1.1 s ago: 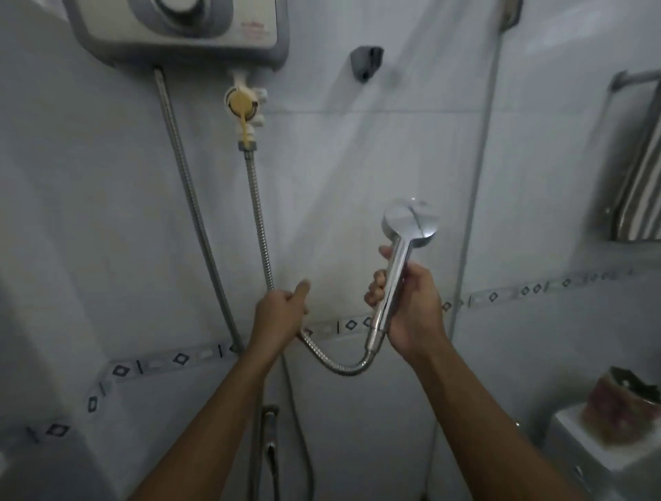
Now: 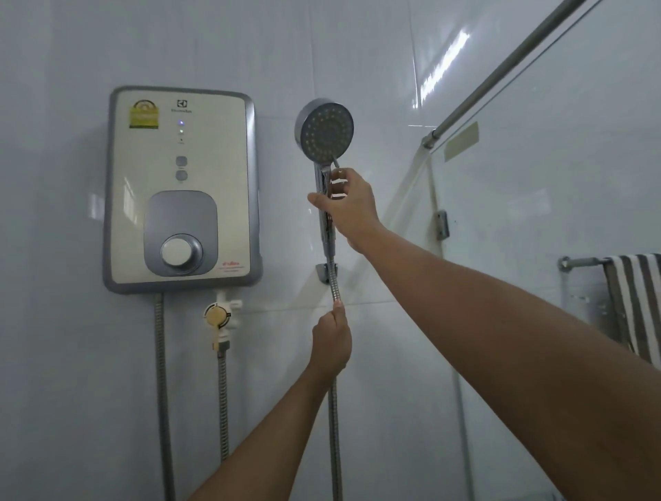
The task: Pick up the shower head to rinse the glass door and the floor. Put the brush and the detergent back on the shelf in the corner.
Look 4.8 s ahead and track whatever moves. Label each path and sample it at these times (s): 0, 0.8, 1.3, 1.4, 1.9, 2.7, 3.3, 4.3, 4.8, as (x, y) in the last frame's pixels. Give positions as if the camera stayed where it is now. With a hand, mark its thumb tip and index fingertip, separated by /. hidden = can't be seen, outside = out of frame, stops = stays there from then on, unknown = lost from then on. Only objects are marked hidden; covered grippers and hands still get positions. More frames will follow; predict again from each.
chrome shower head: (325, 160) (334, 192) (332, 218) (332, 218) hidden hidden hidden hidden hidden
metal shower hose: (335, 351) (342, 371) outside outside outside hidden hidden hidden hidden
left hand: (338, 298)/(346, 329) (339, 317)/(350, 346) (333, 424)/(315, 404) outside/(299, 482) outside unknown
right hand: (310, 195)/(328, 182) (316, 224)/(333, 213) (331, 327)/(334, 319) (333, 419)/(333, 410) outside unknown

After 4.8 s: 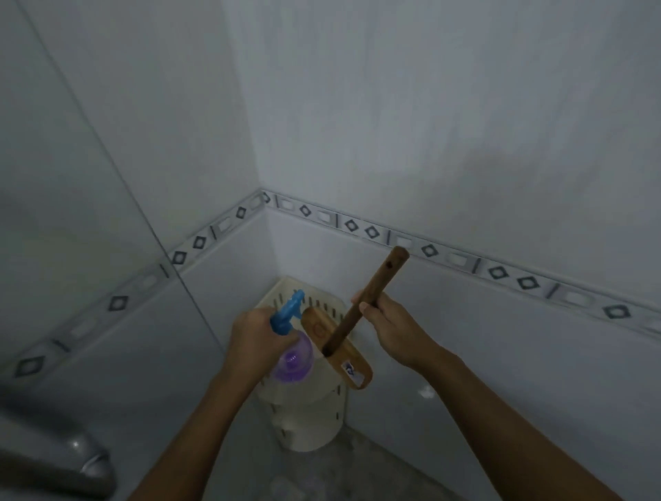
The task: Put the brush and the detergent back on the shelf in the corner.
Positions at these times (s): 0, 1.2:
purple spray bottle with blue nozzle: (291, 351) (268, 335)
wooden scrub brush: (346, 329) (299, 308)
left hand: (293, 335)/(278, 339) (264, 316)/(255, 321)
right hand: (362, 303)/(351, 305) (295, 282)/(305, 285)

